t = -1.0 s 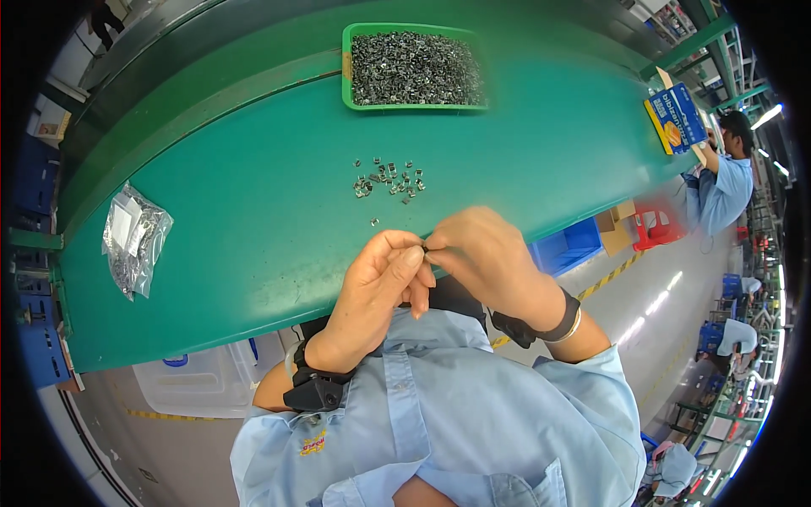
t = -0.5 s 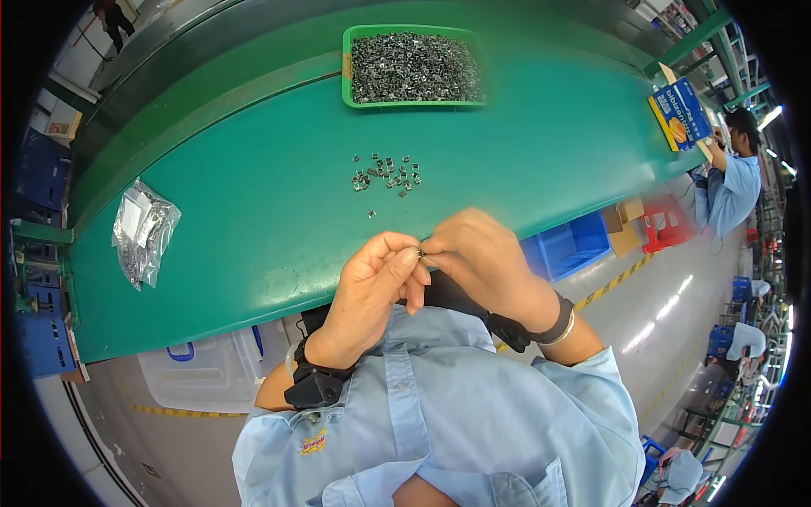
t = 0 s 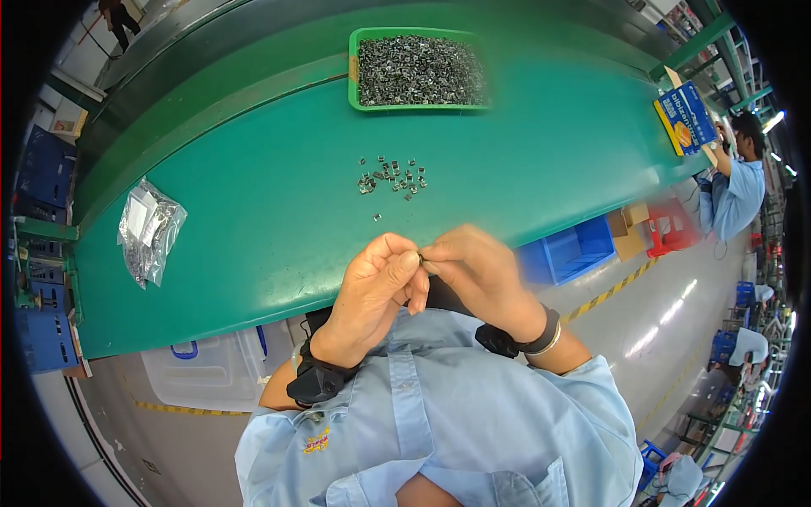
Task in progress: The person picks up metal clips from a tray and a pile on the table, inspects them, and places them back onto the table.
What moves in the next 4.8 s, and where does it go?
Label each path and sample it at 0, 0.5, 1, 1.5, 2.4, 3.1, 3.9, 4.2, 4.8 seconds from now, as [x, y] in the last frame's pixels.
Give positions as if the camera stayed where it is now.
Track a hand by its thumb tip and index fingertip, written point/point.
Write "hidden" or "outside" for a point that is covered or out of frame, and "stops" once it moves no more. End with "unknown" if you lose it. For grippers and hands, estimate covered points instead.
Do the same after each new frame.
small metal clip: [421, 170] [421, 170] [421, 170] [421, 170] [426, 167] [420, 248] [422, 259] [431, 252] [427, 266]
right hand: [430, 267]/[429, 253] [438, 268]/[440, 258] [434, 276]/[437, 267] [435, 237]/[438, 228] [441, 177]/[434, 168] [428, 255]/[431, 242] [432, 266]/[433, 252] [438, 257]/[441, 249] [434, 273]/[438, 263]

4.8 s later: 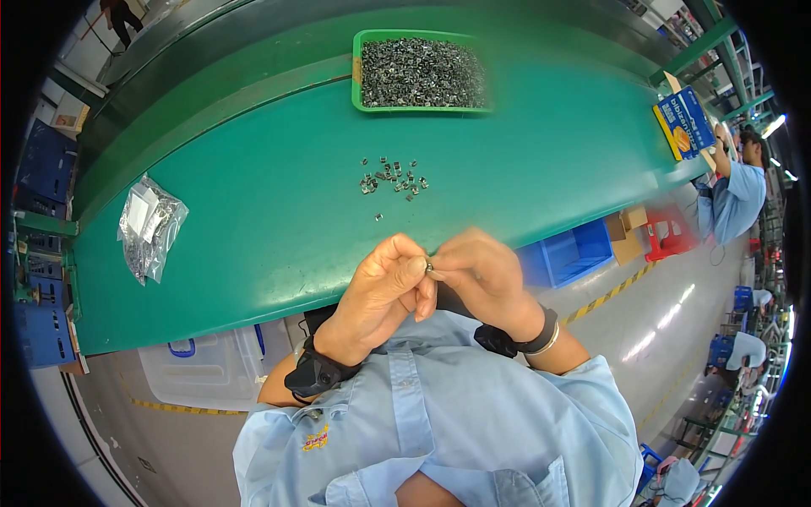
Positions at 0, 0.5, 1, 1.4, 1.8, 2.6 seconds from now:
small metal clip: [428, 265] [441, 209] [417, 155] [396, 152] stops
small metal clip: [413, 164] [413, 164] [415, 166] [416, 168] [422, 239] [414, 252]
left hand: [413, 256]/[418, 265] [401, 241]/[415, 243] [392, 245]/[410, 243] [394, 240]/[413, 239] [406, 238]/[420, 237] [402, 250]/[411, 247]
right hand: [435, 272]/[439, 263] [448, 211]/[452, 201] [427, 153]/[431, 143] [428, 178]/[427, 166] [434, 247]/[434, 233] [428, 257]/[425, 243]

